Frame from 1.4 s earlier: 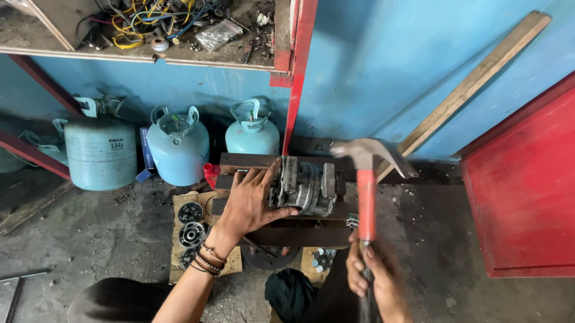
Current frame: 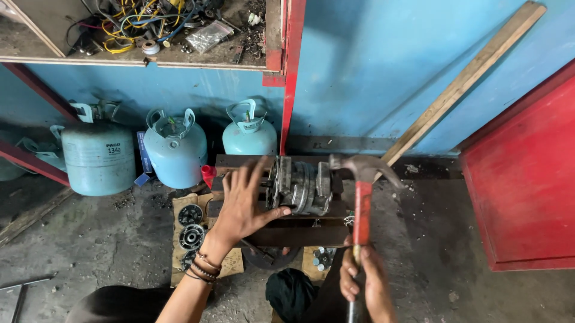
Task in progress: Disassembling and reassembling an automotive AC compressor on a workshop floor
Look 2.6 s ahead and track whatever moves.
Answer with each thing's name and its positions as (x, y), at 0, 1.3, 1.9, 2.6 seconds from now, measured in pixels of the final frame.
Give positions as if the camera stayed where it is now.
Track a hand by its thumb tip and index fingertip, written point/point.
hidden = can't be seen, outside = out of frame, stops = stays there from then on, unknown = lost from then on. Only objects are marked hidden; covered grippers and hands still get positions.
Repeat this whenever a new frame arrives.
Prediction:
claw hammer with red and black handle: (362, 218) (348, 172) (348, 172) (340, 190)
grey metal AC compressor body: (300, 187) (297, 182) (296, 183) (288, 183)
left hand: (293, 213)/(265, 155) (296, 207)/(256, 176) (290, 201)/(253, 165) (295, 195)/(261, 151)
right hand: (364, 252)/(345, 243) (314, 196)/(332, 195) (317, 197)/(332, 192) (325, 212)/(329, 209)

